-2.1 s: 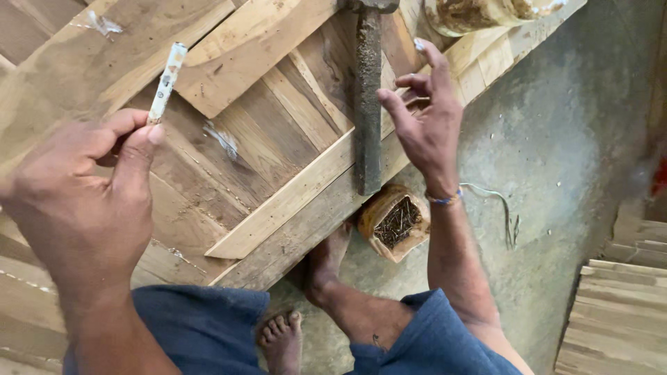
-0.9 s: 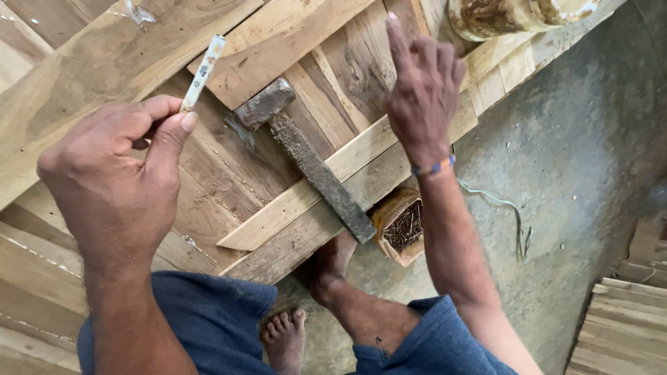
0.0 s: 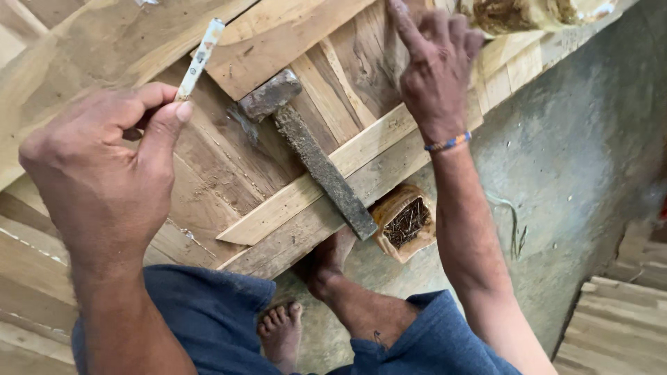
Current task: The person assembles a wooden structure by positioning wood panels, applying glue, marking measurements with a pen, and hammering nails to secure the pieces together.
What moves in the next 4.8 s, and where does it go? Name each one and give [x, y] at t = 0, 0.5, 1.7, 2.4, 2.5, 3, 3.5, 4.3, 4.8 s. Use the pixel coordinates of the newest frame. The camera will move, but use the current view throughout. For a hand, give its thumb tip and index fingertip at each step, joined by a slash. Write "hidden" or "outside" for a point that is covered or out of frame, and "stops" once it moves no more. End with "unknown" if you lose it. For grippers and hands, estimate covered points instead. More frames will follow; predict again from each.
white pen with black tip: [190, 81] [186, 85] [272, 117] [292, 121] [292, 122] [264, 106] [256, 105] [290, 99] [308, 116]
left hand: [172, 107]/[166, 92] [176, 109]/[169, 100] [258, 129]/[253, 119] [272, 136]/[271, 123] [273, 137]/[272, 125] [251, 127]/[246, 114] [242, 127]/[236, 116] [278, 137]/[278, 127] [304, 143]/[287, 105]
right hand: [443, 47]/[413, 4] [428, 48]/[405, 30] [359, 122]/[299, 97] [339, 151]/[336, 85] [332, 151]/[336, 84] [415, 61]/[406, 18] [442, 24]/outside [373, 115]/[375, 88] [319, 168]/[324, 143]

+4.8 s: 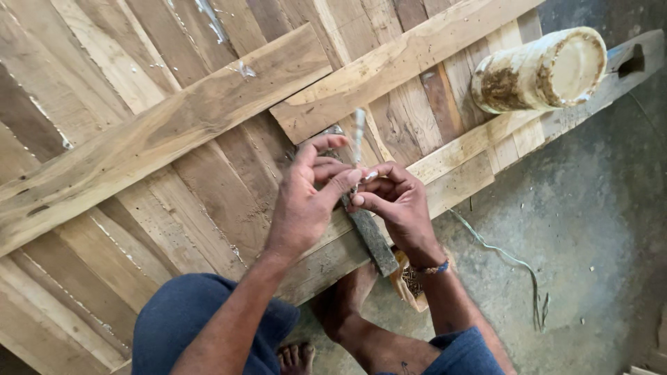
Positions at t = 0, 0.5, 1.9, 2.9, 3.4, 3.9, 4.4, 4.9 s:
white pen with black tip: [357, 154] [387, 145] outside outside [35, 91] hidden hidden hidden
left hand: [355, 172]/[343, 145] [367, 188]/[350, 145] outside outside [4, 92]/[21, 106] [51, 126]/[59, 143] [86, 147]/[92, 156] [117, 147]/[119, 148]
right hand: [359, 196]/[365, 177] [402, 169]/[396, 163] outside [225, 18]/[209, 30] [272, 170]/[241, 147] [305, 204]/[275, 197] [314, 227]/[284, 208] [311, 250]/[314, 232]

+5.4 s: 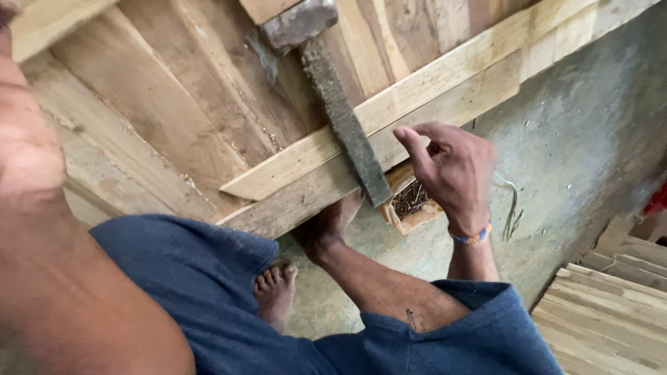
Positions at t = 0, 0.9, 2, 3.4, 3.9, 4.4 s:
white pen with black tip: hidden [459, 47] hidden [460, 34] [393, 54] [393, 61]
left hand: outside [377, 122]/[372, 76] [391, 131]/[387, 97] [401, 109]/[396, 69] [373, 83]/[371, 57] [368, 89]/[367, 71]
right hand: [398, 136]/[412, 121] [457, 110]/[467, 96] outside [443, 80]/[425, 88] [402, 83]/[391, 50] [437, 74]/[439, 20]

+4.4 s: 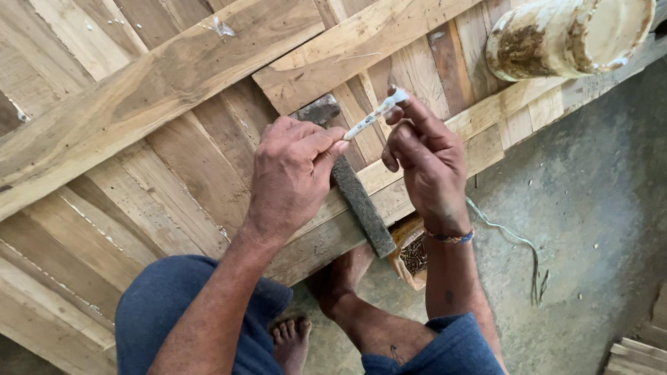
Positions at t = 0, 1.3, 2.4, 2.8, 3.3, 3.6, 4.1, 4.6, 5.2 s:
white pen with black tip: [362, 125] outside outside outside outside outside outside outside outside
left hand: [344, 145]/[343, 133] outside outside outside outside outside outside outside outside
right hand: [400, 132]/[397, 94] [396, 142]/[386, 132] [431, 92]/[417, 87] outside outside outside outside outside outside

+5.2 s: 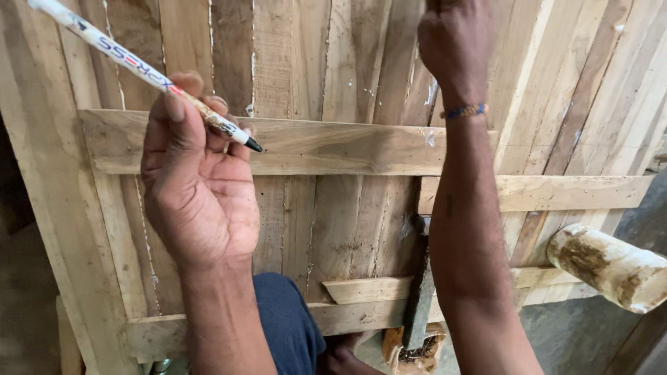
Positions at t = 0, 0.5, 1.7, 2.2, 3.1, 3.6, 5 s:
white pen with black tip: [147, 74] [155, 72] [174, 74] [187, 72] [206, 77] [293, 88] [327, 110]
left hand: [180, 112]/[184, 96] [187, 111]/[189, 93] [193, 107]/[194, 91] [206, 108]/[207, 92] [216, 102]/[222, 89] [294, 122]/[299, 113] [324, 129]/[323, 117]
right hand: outside/[436, 4] [438, 28]/[412, 12] [432, 43]/[404, 36] [431, 47]/[399, 21] [427, 66]/[396, 60] [421, 85]/[395, 81] [425, 89]/[397, 45]

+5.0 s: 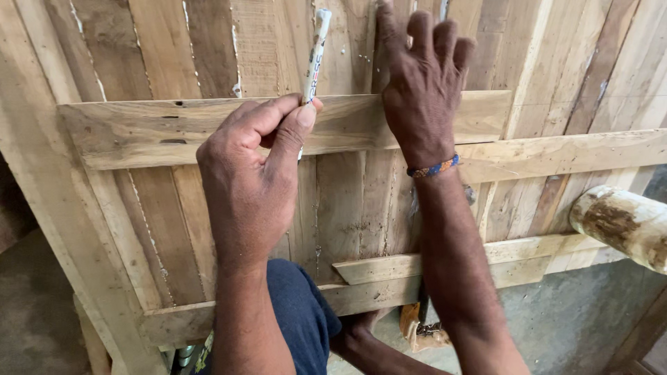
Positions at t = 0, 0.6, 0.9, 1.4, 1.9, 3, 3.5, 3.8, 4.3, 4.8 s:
white pen with black tip: [312, 85] [313, 88] [314, 83] [314, 87] [326, 88] [362, 132] [315, 99] [328, 92] [335, 91] [324, 94]
left hand: [309, 107]/[308, 94] [309, 108]/[306, 95] [312, 108]/[308, 95] [315, 107]/[311, 95] [322, 110]/[318, 97] [351, 142]/[345, 137] [316, 126]/[323, 129] [324, 113]/[323, 106] [328, 114]/[329, 105] [321, 113]/[321, 105]
right hand: [424, 57]/[391, 10] [416, 65]/[381, 47] [430, 43]/[389, 27] [417, 77]/[381, 59] [413, 88]/[379, 73] [514, 109]/[401, 112] [459, 103]/[425, 88] [407, 93]/[391, 45] [429, 88]/[387, 54] [415, 83]/[384, 80]

